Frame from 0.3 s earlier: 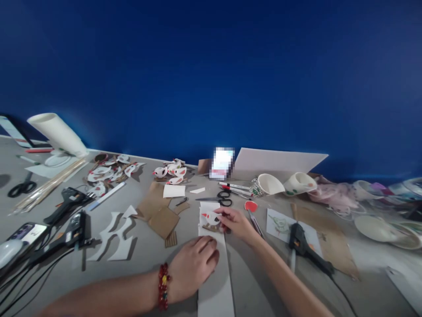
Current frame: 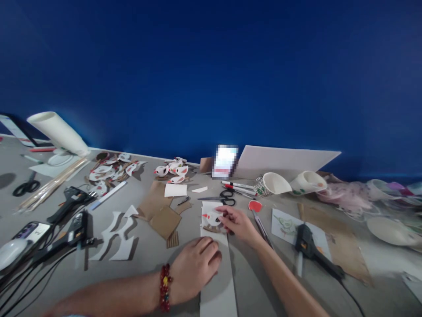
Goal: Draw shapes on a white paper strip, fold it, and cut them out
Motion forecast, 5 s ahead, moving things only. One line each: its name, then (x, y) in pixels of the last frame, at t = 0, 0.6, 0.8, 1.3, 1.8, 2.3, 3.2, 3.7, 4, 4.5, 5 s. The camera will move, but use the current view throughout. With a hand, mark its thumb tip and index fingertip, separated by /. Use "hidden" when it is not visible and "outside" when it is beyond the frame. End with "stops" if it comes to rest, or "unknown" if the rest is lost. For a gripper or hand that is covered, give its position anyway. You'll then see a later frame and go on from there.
white paper cutout with red and black markings: (212, 217) (213, 216) (214, 215) (213, 210) (213, 209) stops
left hand: (217, 267)/(218, 258) (214, 255)/(218, 232) (214, 252)/(215, 223) (218, 248)/(214, 216) (218, 247)/(215, 216) (218, 245)/(215, 215) (218, 246)/(215, 215) (216, 243)/(217, 215) (217, 245)/(216, 215) (220, 246)/(217, 215) (226, 245)/(217, 213)
right hand: (218, 216)/(215, 211) (224, 218)/(219, 209) (225, 220)/(219, 210) (226, 216)/(222, 209) (225, 212)/(221, 210) (225, 212)/(220, 212) (221, 214)/(217, 211) (222, 214)/(217, 211) (222, 214)/(217, 210) (222, 215)/(217, 211) (229, 208)/(222, 205)

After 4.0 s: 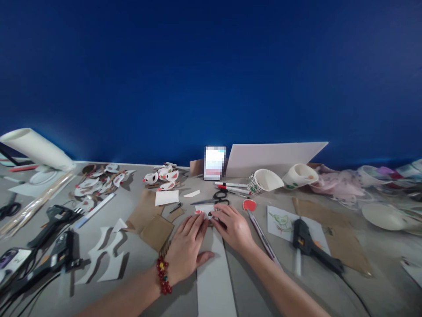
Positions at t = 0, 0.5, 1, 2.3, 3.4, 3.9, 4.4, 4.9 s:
pen with black grip: hidden hidden hidden (205, 191) (203, 193) (205, 192) (209, 191) (214, 193)
left hand: (212, 252)/(210, 220) (215, 252)/(210, 220) (222, 251)/(211, 217) (224, 254)/(212, 218) stops
right hand: (216, 219)/(211, 215) (216, 219)/(211, 215) (222, 211)/(215, 208) (201, 192)/(199, 197) (202, 197)/(199, 200) (203, 196)/(201, 199) (206, 195)/(204, 199) (210, 198)/(209, 204)

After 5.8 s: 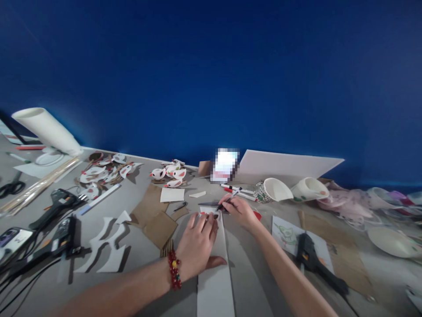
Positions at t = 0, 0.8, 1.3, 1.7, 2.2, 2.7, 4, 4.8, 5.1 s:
pen with black grip: (228, 199) (233, 196) (229, 212) (219, 216) (212, 226) (210, 225) (236, 215) stops
left hand: (229, 262)/(218, 222) (228, 260)/(218, 222) (195, 216)/(212, 199) (194, 211)/(210, 199) (195, 212)/(209, 200) (194, 212)/(210, 202) (202, 221)/(214, 226) stops
right hand: (225, 203)/(222, 208) (229, 200)/(227, 205) (222, 216)/(219, 217) (213, 218)/(208, 216) (208, 223)/(203, 224) (206, 224)/(204, 225) (228, 219)/(226, 220) (225, 219)/(222, 219) (226, 218)/(223, 218)

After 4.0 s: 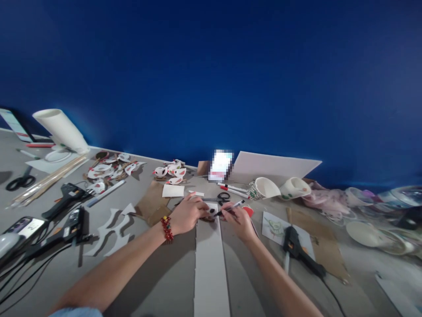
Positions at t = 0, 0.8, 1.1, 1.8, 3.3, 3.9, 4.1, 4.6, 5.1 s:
white paper cutout with red and black markings: (210, 211) (210, 211) (210, 211) (209, 211) (210, 211) (211, 211) (211, 211) (209, 212) (211, 229)
pen with black grip: (230, 208) (228, 208) (228, 207) (227, 202) (236, 202) (232, 253) (232, 252) (233, 251) (238, 249)
left hand: (200, 214)/(211, 218) (200, 213)/(212, 217) (199, 213)/(211, 217) (201, 213)/(210, 218) (200, 215)/(211, 218) (204, 209)/(210, 217) (206, 211)/(210, 216) (207, 212)/(212, 211) (207, 233)/(211, 231)
right hand: (224, 211)/(221, 213) (221, 212)/(218, 212) (221, 211)/(219, 211) (223, 204)/(222, 206) (230, 201)/(226, 199) (229, 248)/(219, 242) (229, 249)/(220, 242) (230, 249)/(222, 241) (231, 244)/(223, 241)

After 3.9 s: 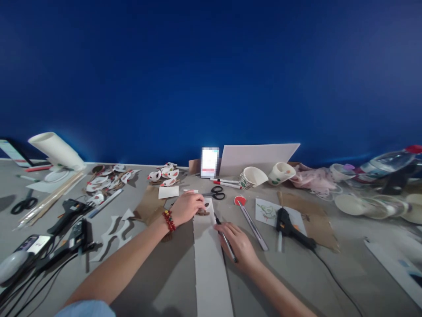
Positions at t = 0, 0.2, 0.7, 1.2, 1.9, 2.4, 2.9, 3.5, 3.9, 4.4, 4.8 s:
white paper cutout with red and black markings: (205, 205) (205, 205) (203, 206) (206, 220) stops
pen with black grip: (226, 239) (226, 238) (227, 237) (231, 234) (229, 234) (229, 234) (229, 234) (230, 235) (236, 216) (203, 201) (201, 201)
left hand: (198, 204)/(205, 211) (200, 206)/(205, 209) (201, 206)/(206, 205) (201, 224)/(206, 222) (211, 265)/(214, 231) (213, 262)/(212, 227) (215, 265)/(211, 228) stops
right hand: (223, 235)/(214, 231) (223, 236)/(214, 231) (224, 236)/(216, 229) (224, 231)/(217, 229) (223, 232)/(216, 228) (223, 232)/(215, 227) (222, 231)/(215, 227) (223, 232)/(215, 226) (227, 214)/(221, 210) (198, 201)/(199, 210) (195, 201)/(198, 211)

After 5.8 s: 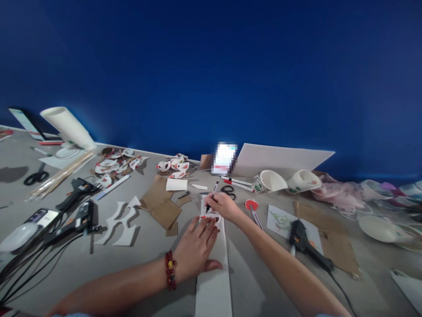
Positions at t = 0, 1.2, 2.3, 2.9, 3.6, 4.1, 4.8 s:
pen with black grip: (212, 197) (225, 201) (238, 195) (225, 221) (214, 231) (219, 226) (234, 219)
left hand: (223, 269)/(218, 228) (224, 267)/(218, 229) (214, 245)/(220, 224) (200, 212)/(217, 202) (202, 211)/(216, 200) (205, 210)/(215, 203) (203, 216)/(214, 220)
right hand: (206, 198)/(209, 208) (217, 201)/(219, 214) (229, 196)/(230, 208) (213, 219)/(212, 225) (204, 226)/(205, 230) (208, 222)/(211, 230) (226, 217)/(226, 228)

